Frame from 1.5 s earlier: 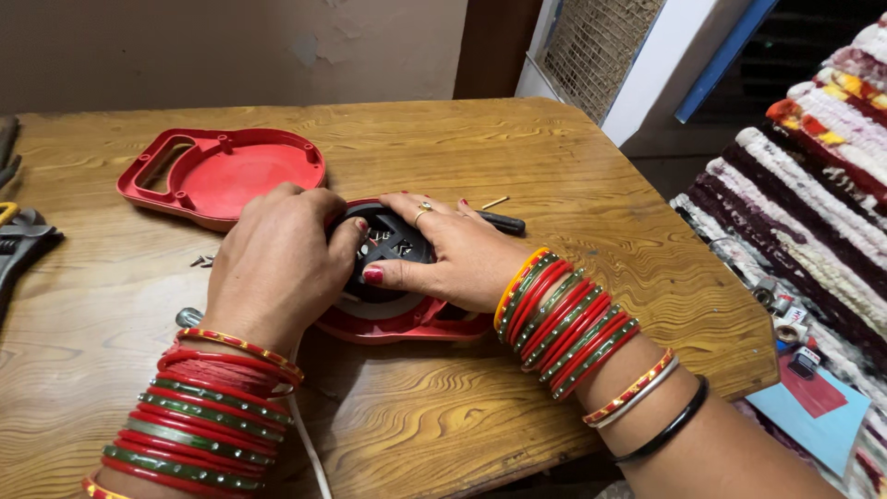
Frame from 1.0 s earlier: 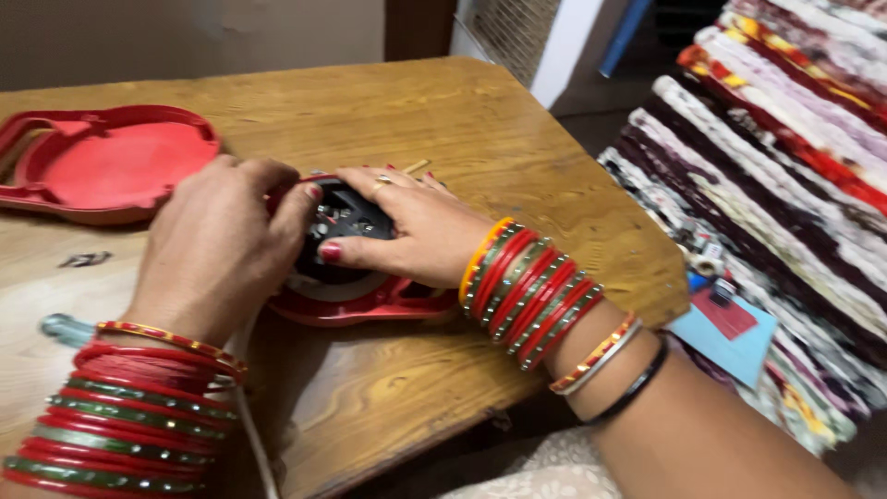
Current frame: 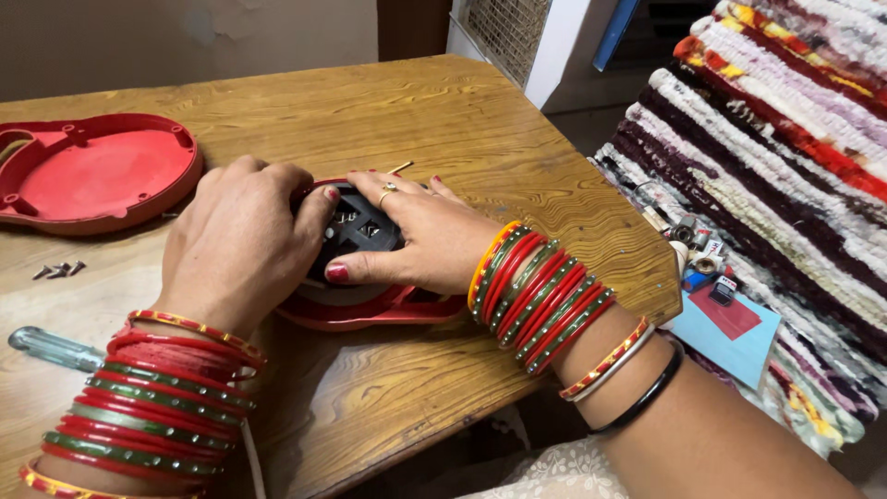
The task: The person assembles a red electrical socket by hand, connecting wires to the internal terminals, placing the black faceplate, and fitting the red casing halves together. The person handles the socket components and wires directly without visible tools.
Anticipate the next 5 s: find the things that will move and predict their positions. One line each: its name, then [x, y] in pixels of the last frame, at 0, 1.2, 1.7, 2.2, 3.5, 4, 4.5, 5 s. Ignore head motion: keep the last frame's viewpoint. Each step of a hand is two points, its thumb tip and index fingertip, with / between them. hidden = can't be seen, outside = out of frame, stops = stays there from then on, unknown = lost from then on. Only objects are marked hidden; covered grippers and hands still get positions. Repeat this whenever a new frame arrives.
red socket casing with black faceplate: [346, 252] [390, 296] stops
left hand: [328, 192]/[307, 193] [403, 197]/[347, 155] [439, 185]/[385, 129] [491, 222]/[449, 165] unknown
right hand: [332, 276]/[339, 172] [416, 261]/[446, 159] [436, 260]/[467, 167] [475, 270]/[484, 178] outside outside unknown

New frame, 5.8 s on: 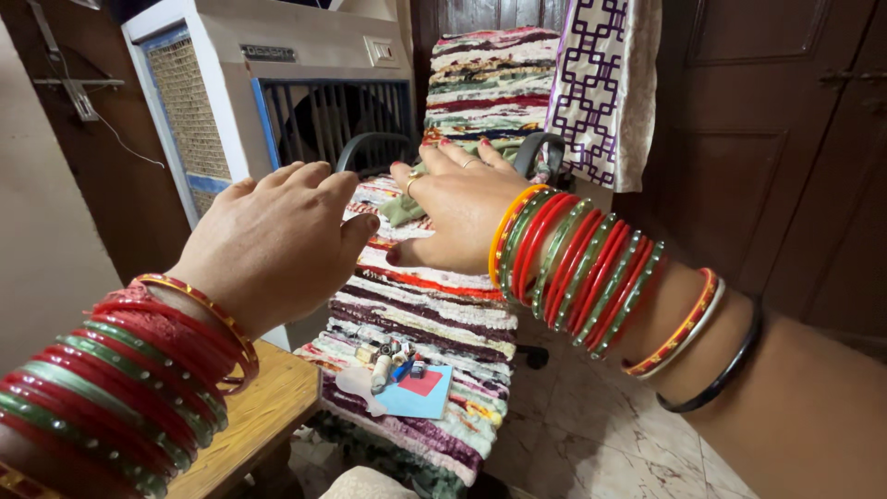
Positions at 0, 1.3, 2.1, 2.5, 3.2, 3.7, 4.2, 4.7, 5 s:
red socket casing with black faceplate: [19, 470] [19, 470] [19, 470] [19, 470] [19, 470] [19, 470] outside outside outside
left hand: [369, 216]/[338, 202] [350, 200]/[315, 191] [259, 218]/[229, 198] [124, 333]/[94, 319] outside outside outside outside outside
right hand: [393, 257]/[401, 163] [381, 219]/[381, 124] [292, 242]/[303, 148] [163, 352]/[179, 264] [39, 420]/[84, 360] [20, 409]/[80, 365] [22, 419]/[78, 389] [11, 468]/[42, 427] [28, 481]/[58, 420]

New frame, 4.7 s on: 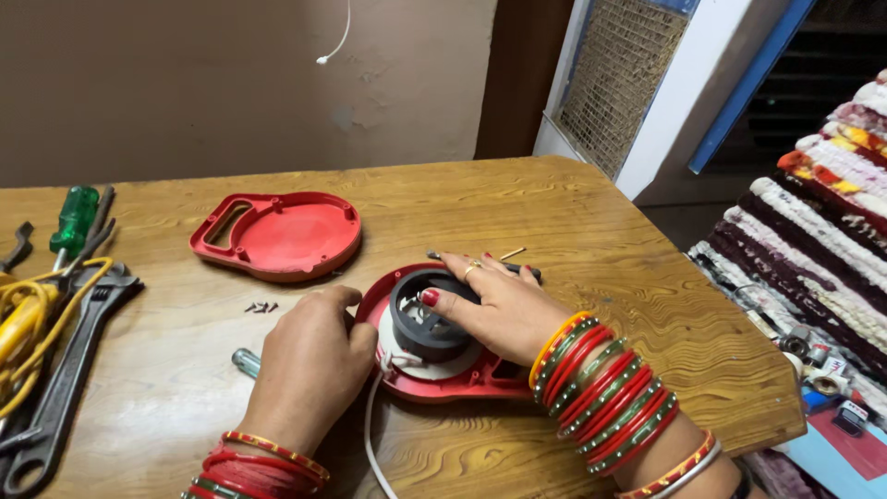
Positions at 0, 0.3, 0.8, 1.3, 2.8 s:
left hand: [360, 322]/[351, 299] [351, 311]/[339, 292] [394, 319]/[377, 291] [402, 322]/[381, 283] [255, 290]/[273, 281]
right hand: [431, 304]/[441, 258] [440, 326]/[454, 258] [443, 347]/[443, 268] [440, 349]/[441, 270] [455, 276]/[466, 228]

